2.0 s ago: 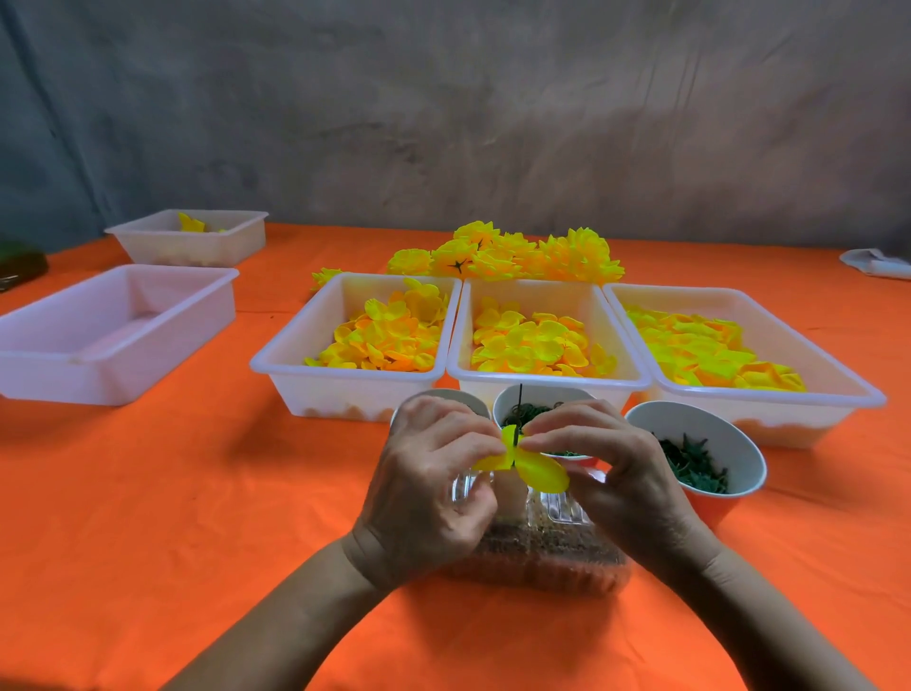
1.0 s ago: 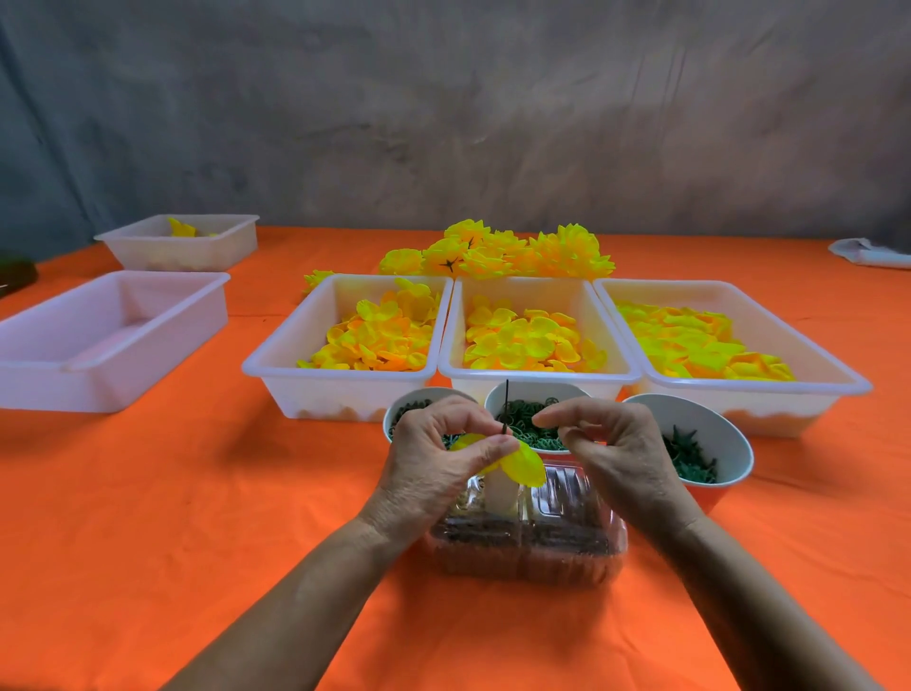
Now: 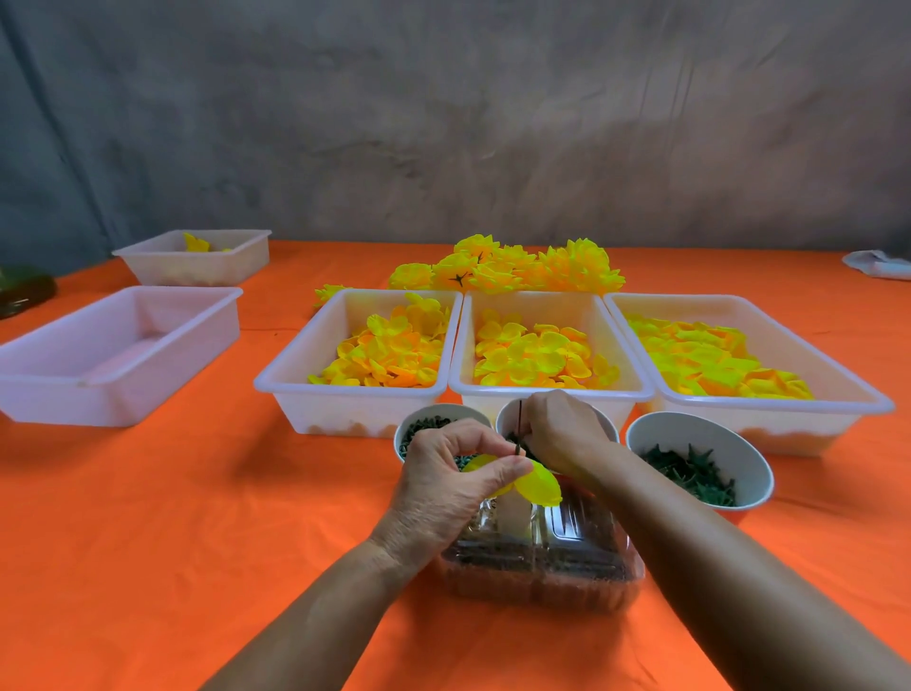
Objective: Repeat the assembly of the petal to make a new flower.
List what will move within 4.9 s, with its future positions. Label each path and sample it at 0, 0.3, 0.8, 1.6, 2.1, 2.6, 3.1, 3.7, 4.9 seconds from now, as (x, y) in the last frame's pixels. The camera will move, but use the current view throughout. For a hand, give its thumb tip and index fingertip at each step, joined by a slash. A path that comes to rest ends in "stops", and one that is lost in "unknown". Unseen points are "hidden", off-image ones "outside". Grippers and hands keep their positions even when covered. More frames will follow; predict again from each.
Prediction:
small green plastic ring: hidden hidden (548, 412) (536, 390) (514, 395) (519, 402) (519, 401) (520, 409) (517, 449)
left hand: (531, 463)/(524, 457) (531, 462)/(524, 456) (531, 462)/(522, 459) (536, 460)/(519, 459) (532, 457)/(518, 457) (529, 456)/(517, 455) (531, 456)/(517, 458) (532, 458)/(519, 458) (509, 454)/(512, 442)
right hand: (530, 430)/(512, 424) (530, 426)/(531, 429) (539, 425)/(533, 405) (545, 411)/(538, 383) (517, 419)/(519, 393) (519, 420)/(525, 388) (519, 418)/(524, 389) (522, 430)/(527, 395) (511, 467)/(516, 448)

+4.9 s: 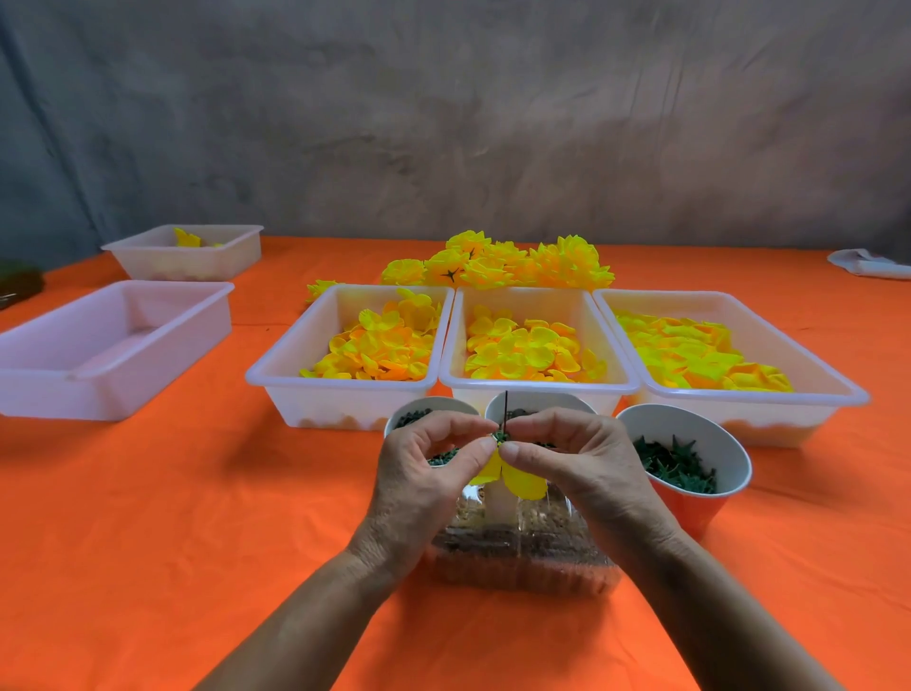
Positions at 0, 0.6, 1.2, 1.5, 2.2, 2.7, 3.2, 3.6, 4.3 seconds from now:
small green plastic ring: (503, 437) (505, 446) (504, 445) (503, 447) (505, 458) (507, 454) hidden hidden hidden
yellow four-lobed fabric petal: hidden hidden hidden hidden hidden hidden hidden (516, 357) (520, 311)
left hand: (495, 442)/(498, 431) (503, 437)/(499, 438) (500, 435)/(498, 428) (499, 438)/(497, 437) (511, 447)/(501, 443) (511, 446)/(506, 439) (510, 449)/(506, 447) stops
right hand: (496, 454)/(502, 436) (501, 442)/(497, 435) (500, 436)/(500, 431) (494, 441)/(500, 441) (503, 448)/(502, 444) (514, 434)/(513, 436) (501, 363)/(497, 350) (520, 369)/(519, 379) (530, 328)/(538, 326)

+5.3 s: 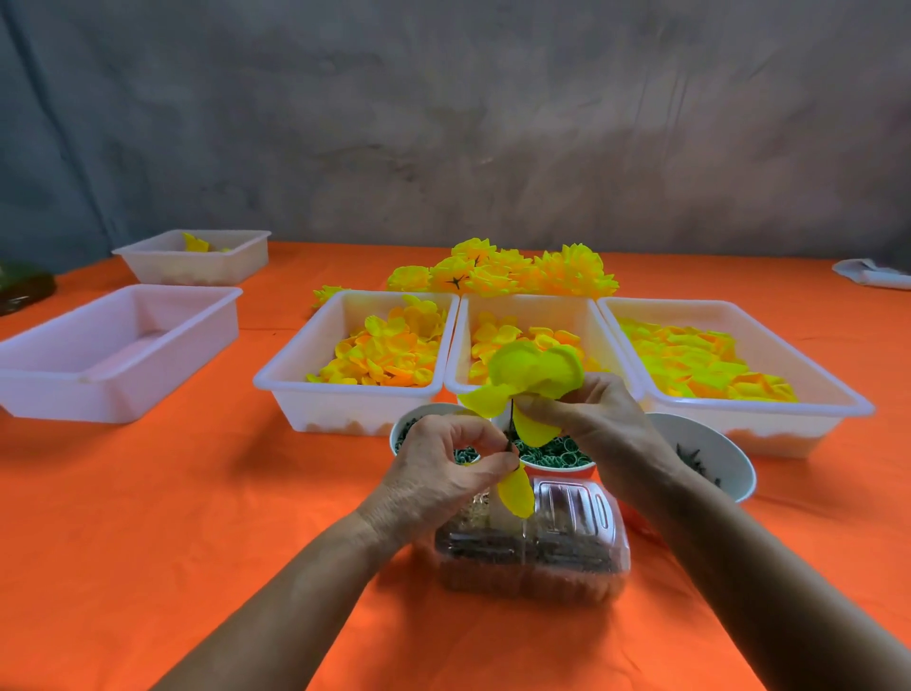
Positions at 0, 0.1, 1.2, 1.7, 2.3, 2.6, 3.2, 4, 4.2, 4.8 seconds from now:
yellow four-lobed fabric petal: (524, 385) (519, 385) (511, 391) (512, 399) (504, 412) (505, 414) (509, 430) (507, 459) (507, 459) (508, 474)
left hand: (517, 456)/(516, 457) (516, 457)/(517, 455) (521, 455)/(517, 455) (521, 455)/(520, 454) (517, 454)/(520, 453) (502, 454)/(500, 436) (497, 425)/(493, 408) (492, 444)/(488, 434) (492, 448)/(490, 443) (486, 460)/(489, 458)
right hand: (513, 404)/(510, 395) (509, 407)/(503, 408) (519, 401)/(511, 414) (518, 416)/(509, 408) (521, 407)/(508, 395) (521, 405)/(506, 389) (527, 419)/(521, 417) (525, 423)/(515, 426) (530, 430)/(519, 430) (528, 439)/(518, 443)

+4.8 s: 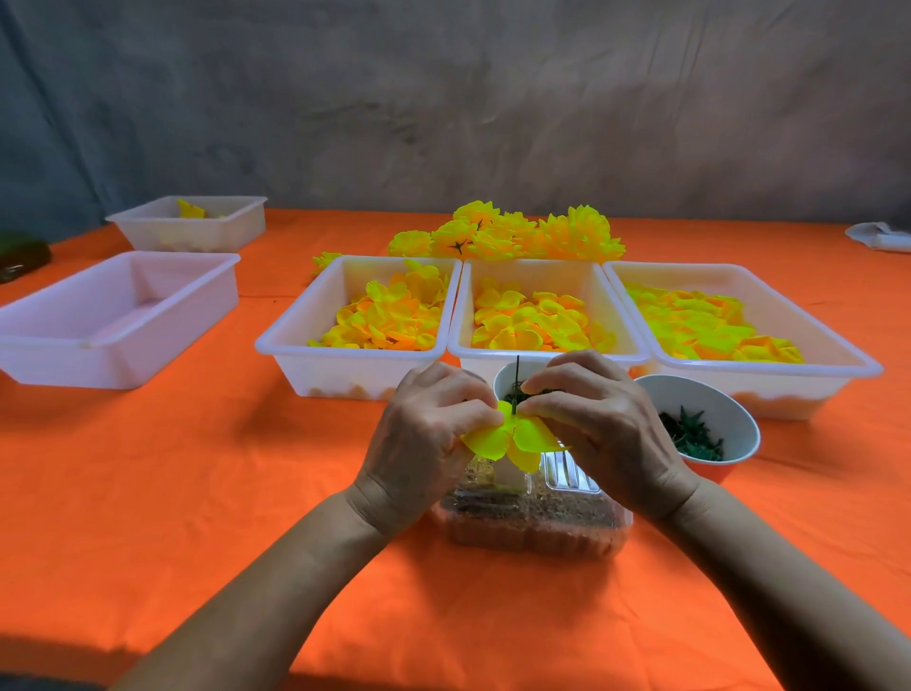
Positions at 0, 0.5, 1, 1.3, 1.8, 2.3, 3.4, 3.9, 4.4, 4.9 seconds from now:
small yellow petals on wire stem: (522, 454) (522, 454) (520, 450) (521, 449) (519, 445) (511, 440) (499, 435) (492, 435) (492, 436) (497, 445)
yellow four-lobed fabric petal: (512, 432) (512, 431) (515, 423) (515, 418) (514, 405) (515, 403) (515, 402) (517, 399) (518, 396) (522, 412)
left hand: (490, 419)/(494, 416) (483, 426)/(492, 418) (501, 422)/(501, 408) (511, 423)/(506, 405) (507, 406)/(503, 407) (510, 402)/(500, 404) (503, 404)/(503, 402) (508, 399)/(503, 400) (509, 394)/(506, 395) (515, 428)/(509, 411)
right hand: (532, 396)/(522, 401) (533, 402)/(522, 405) (526, 421)/(518, 408) (521, 430)/(515, 404) (550, 400)/(567, 384) (515, 437)/(511, 423) (498, 414)/(507, 415) (506, 418)/(509, 416) (510, 418)/(511, 424) (518, 442)/(546, 391)

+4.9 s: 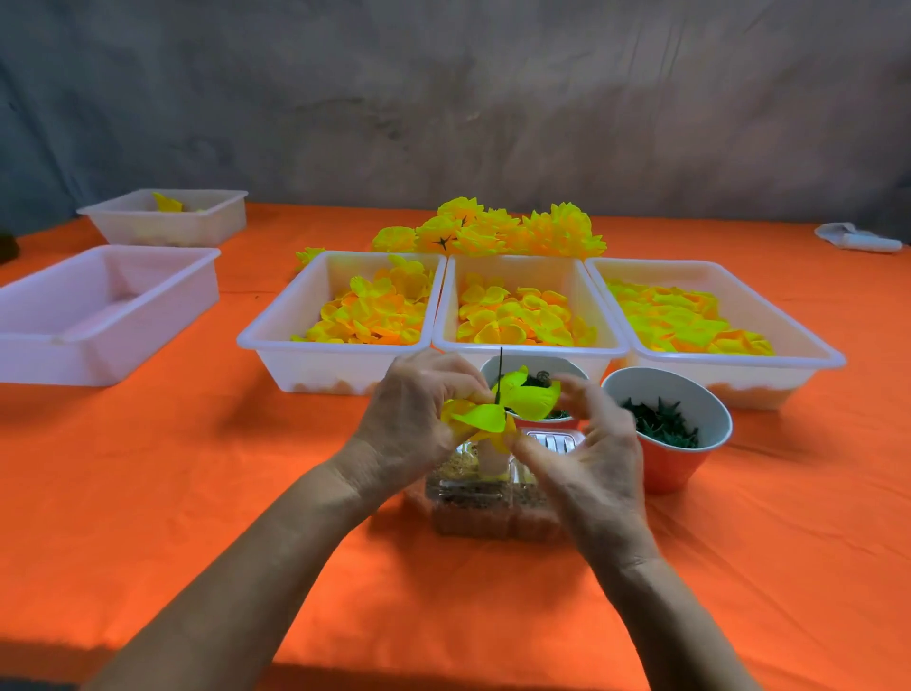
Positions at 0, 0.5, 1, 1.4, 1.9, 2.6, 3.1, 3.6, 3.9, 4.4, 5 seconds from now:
small yellow petals on wire stem: (481, 432) (487, 437) (492, 437) (504, 436) (486, 417) (477, 412) (478, 412) (478, 414) (477, 412) (482, 413) (485, 417)
yellow four-lobed fabric petal: (505, 403) (494, 420) (495, 428) (494, 437) (502, 430) stops
yellow four-lobed fabric petal: hidden hidden hidden hidden hidden (532, 328) (543, 313) (541, 316) (539, 284) (538, 292) (495, 336)
left hand: (499, 418)/(493, 402) (480, 422)/(487, 403) (462, 443)/(490, 411) (503, 395)/(506, 389) (509, 402)/(500, 399) (503, 401)/(491, 399) (506, 402)/(496, 400) (505, 403)/(495, 401) (505, 404)/(497, 404) (506, 403)/(497, 403) (509, 402)/(495, 389)
right hand: (502, 432)/(530, 382) (509, 419)/(509, 395) (515, 428)/(509, 420) (497, 405)/(494, 396) (512, 399)/(510, 396) (529, 332)/(529, 341) (543, 315)/(543, 307) (543, 305)/(549, 305) (554, 276)/(561, 267) (560, 287)/(555, 275) (509, 336)/(499, 306)

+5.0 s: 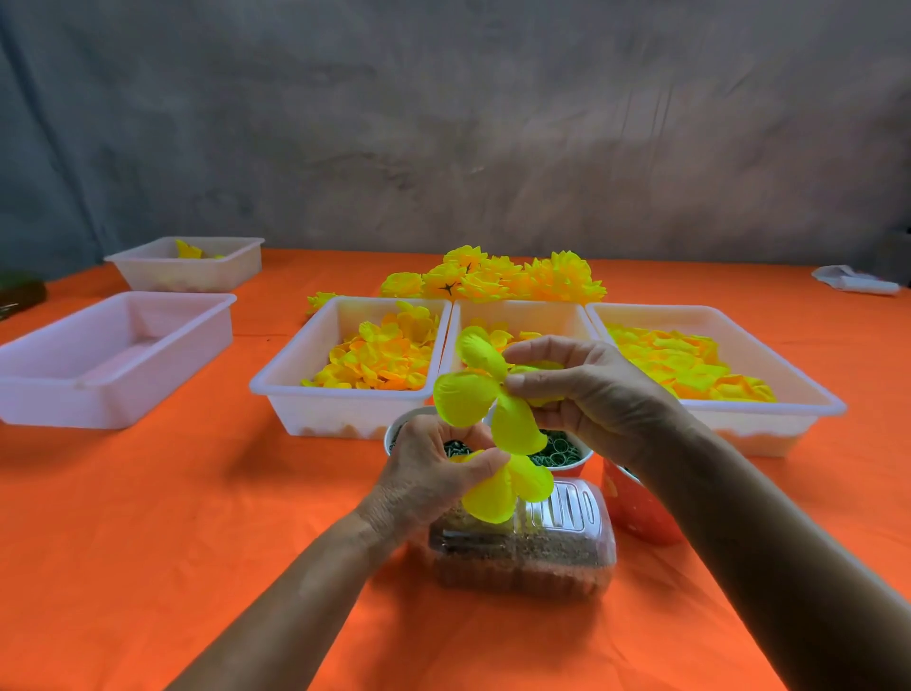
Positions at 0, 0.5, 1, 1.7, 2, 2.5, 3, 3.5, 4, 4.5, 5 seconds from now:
yellow four-lobed fabric petal: (495, 390) (489, 397) (495, 404) (499, 411) (498, 408) (499, 409) (497, 420) (498, 435) (497, 449) (494, 458) (494, 462)
left hand: (511, 452)/(497, 438) (482, 368)/(480, 386) (491, 388)/(486, 387) (496, 401)/(496, 396) (501, 402)/(499, 394) (503, 406)/(505, 395) (495, 398)/(495, 397) (494, 415)/(487, 401) (492, 434)/(485, 412) (491, 446)/(484, 417) (487, 457)/(479, 404)
right hand: (509, 391)/(499, 361) (493, 393)/(488, 366) (503, 397)/(489, 375) (503, 405)/(486, 379) (506, 407)/(483, 380) (509, 415)/(488, 385) (500, 415)/(489, 387) (502, 427)/(496, 389) (501, 445)/(496, 402) (502, 458)/(495, 409) (502, 461)/(495, 426)

